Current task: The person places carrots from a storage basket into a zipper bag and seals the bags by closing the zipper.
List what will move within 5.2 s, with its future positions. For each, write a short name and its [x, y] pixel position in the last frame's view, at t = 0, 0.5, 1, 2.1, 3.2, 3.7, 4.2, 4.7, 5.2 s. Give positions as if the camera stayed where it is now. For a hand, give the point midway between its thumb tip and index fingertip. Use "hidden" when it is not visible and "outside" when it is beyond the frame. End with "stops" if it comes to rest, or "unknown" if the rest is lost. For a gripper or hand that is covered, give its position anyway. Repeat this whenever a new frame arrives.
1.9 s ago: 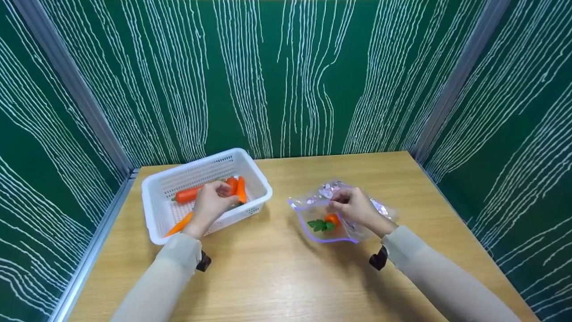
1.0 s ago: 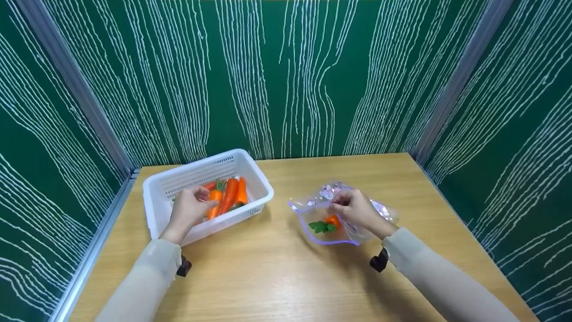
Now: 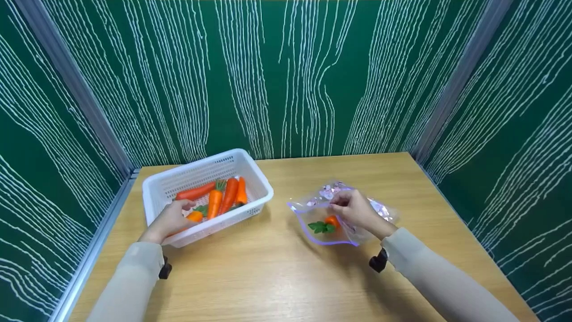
orange toy carrot with broad green leaves: [192, 218] [193, 219] [193, 216] [202, 194] [222, 192] [231, 195] [242, 201] [254, 209] [268, 218]
left hand: [210, 211] [204, 216] [202, 217] [212, 195] [232, 192] [241, 195] [251, 200] [264, 209] [277, 220]

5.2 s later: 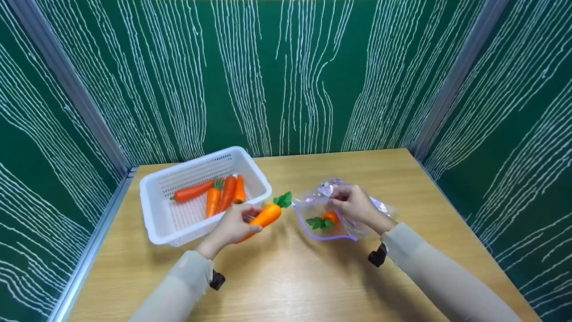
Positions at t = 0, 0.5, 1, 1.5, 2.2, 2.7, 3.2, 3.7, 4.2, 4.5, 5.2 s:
orange toy carrot with broad green leaves: [265, 216] [277, 228] [287, 232] [299, 226] [304, 219] [303, 215] [305, 219] [304, 220] [302, 219] [301, 220] [307, 215]
left hand: [275, 217] [287, 229] [296, 234] [308, 228] [312, 220] [313, 215] [315, 219] [310, 222] [306, 224] [302, 224] [312, 221]

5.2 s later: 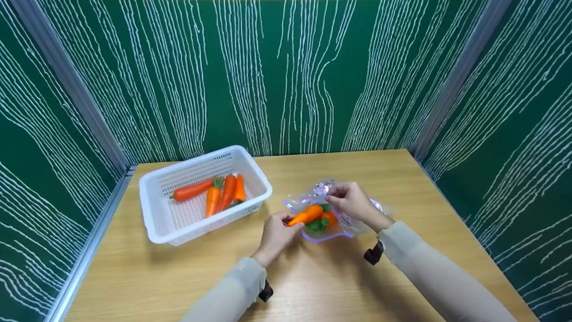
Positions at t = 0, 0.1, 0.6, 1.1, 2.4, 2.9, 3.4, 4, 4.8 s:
orange toy carrot with broad green leaves: [307, 216] [309, 215] [311, 216] [314, 213] [317, 209] [314, 213] stops
left hand: [312, 221] [313, 220] [311, 222] [312, 220] [322, 212] [321, 212] [315, 208] [298, 195] [278, 180]

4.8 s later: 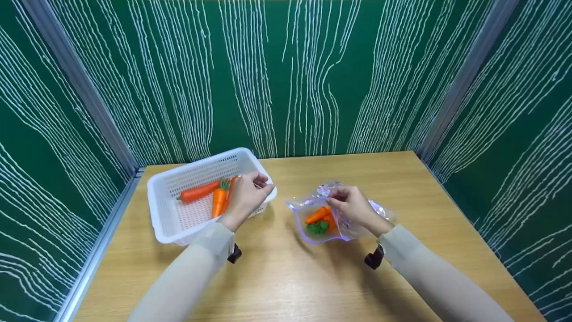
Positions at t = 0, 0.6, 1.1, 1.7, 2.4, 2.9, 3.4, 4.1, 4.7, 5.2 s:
orange toy carrot with long green leaves: [245, 192] [245, 192] [245, 192] [245, 192] [246, 185] [245, 185] [241, 190] [241, 191] [237, 191] [232, 187]
left hand: [282, 182] [267, 173] [264, 177] [263, 184] [263, 200] [258, 193] [248, 199] [248, 198] [244, 198] [238, 192]

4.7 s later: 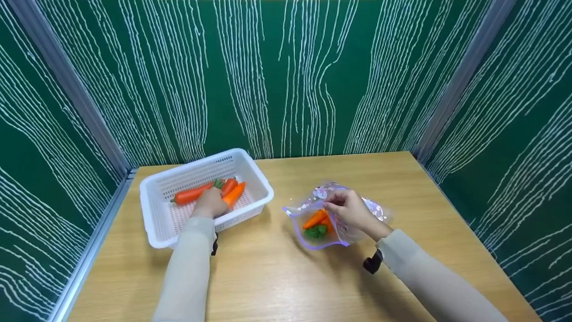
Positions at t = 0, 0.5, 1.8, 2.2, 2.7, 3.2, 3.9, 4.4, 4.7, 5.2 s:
orange toy carrot with long green leaves: [233, 195] [228, 190] [221, 186] [222, 184] [224, 184] [232, 185] [251, 188] [262, 196] [266, 205] [278, 218]
left hand: [240, 200] [234, 195] [225, 193] [226, 192] [228, 193] [236, 193] [254, 194] [263, 204] [267, 211] [277, 223]

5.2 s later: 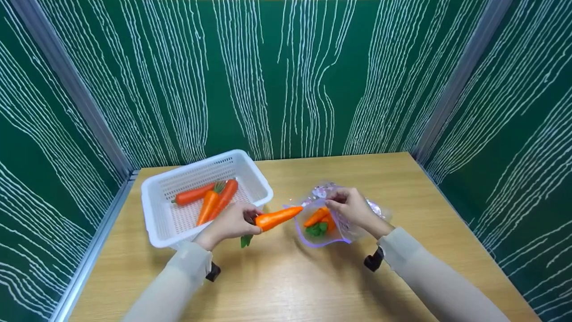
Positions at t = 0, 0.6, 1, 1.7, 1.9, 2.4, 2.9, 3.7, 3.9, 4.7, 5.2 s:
orange toy carrot with long green leaves: [277, 217] [283, 216] [291, 224] [309, 227] [314, 229] [318, 229] [321, 234] [322, 233] [322, 233] [325, 230] [324, 227]
left hand: [277, 223] [282, 222] [288, 229] [311, 234] [313, 234] [322, 229] [326, 231] [317, 225] [313, 225] [331, 234] [337, 229]

